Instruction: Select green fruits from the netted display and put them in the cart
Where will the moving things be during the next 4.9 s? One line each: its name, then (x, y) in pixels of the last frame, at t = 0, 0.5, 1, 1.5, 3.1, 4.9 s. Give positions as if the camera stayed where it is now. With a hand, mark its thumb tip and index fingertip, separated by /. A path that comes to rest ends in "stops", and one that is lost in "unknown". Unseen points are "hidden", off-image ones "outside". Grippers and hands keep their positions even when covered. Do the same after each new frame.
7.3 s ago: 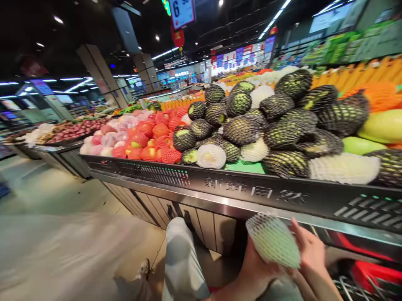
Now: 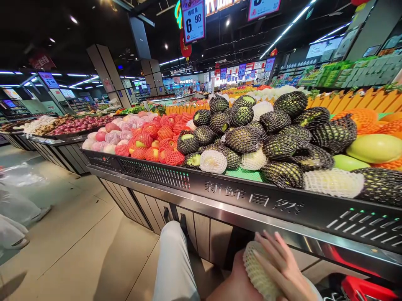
pale mango in white foam net: (264, 270) (243, 239) (250, 203) (247, 161) stops
black foam net sleeve: hidden hidden hidden hidden outside (292, 266)
left hand: (249, 245)/(262, 247) (234, 230)/(247, 233) (211, 202)/(241, 201) (206, 165)/(221, 158) (216, 216)/(220, 220) (273, 264)/(270, 233)
right hand: (270, 283)/(254, 253) (260, 266)/(233, 248) (264, 217)/(247, 200) (241, 172)/(254, 153) outside unknown

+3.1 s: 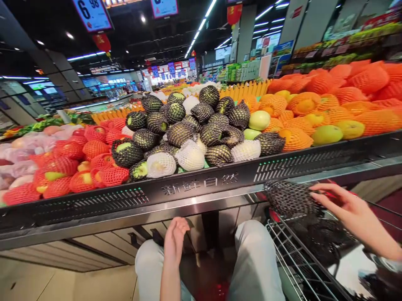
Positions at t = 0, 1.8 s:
black foam net sleeve: (290, 199) (243, 228)
left hand: (182, 219)/(187, 221) (233, 235)/(225, 210)

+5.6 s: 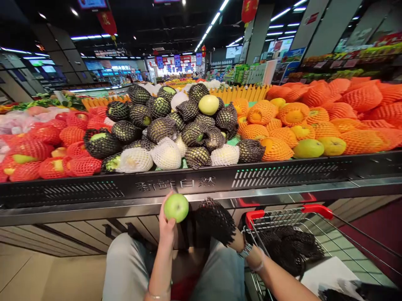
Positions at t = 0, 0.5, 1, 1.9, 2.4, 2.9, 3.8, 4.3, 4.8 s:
green mango: (177, 207) (192, 217) (203, 221) (207, 219) (210, 217) (205, 214) stops
black foam net sleeve: hidden (211, 231) (211, 228) (214, 222) (215, 220) (208, 216) (207, 215) (203, 217) (204, 214)
left hand: (174, 211)/(172, 187) (196, 227)/(194, 204) (205, 223)/(202, 207) (203, 228)/(200, 225) (204, 220)/(201, 211) (196, 213)/(198, 210) (204, 218)/(202, 210) (195, 219)/(197, 212) (197, 216)/(191, 203)

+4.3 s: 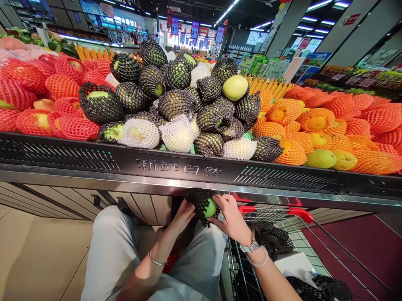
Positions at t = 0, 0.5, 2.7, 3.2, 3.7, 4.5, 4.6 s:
green mango: (205, 206) (206, 204) (202, 212) (205, 216) (208, 213) stops
black foam net sleeve: (202, 205) (204, 202) (204, 215) (207, 217) (209, 213) stops
left hand: (194, 205)/(194, 199) (197, 203)/(191, 189) (184, 213)/(186, 182) (197, 211)/(198, 203) unknown
right hand: (209, 215)/(209, 199) (208, 211)/(216, 202) (207, 219)/(215, 207) (215, 215)/(215, 195) (228, 229)/(221, 198) (223, 202)/(220, 201) (223, 204)/(216, 200)

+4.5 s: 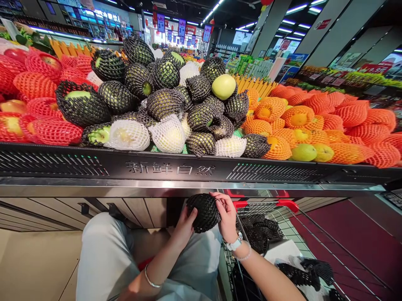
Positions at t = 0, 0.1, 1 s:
green mango: (203, 212) (203, 213) (209, 205)
black foam net sleeve: (203, 212) (203, 213) (209, 205)
left hand: (195, 207)/(196, 202) (195, 206)/(196, 202) (222, 225)/(203, 182)

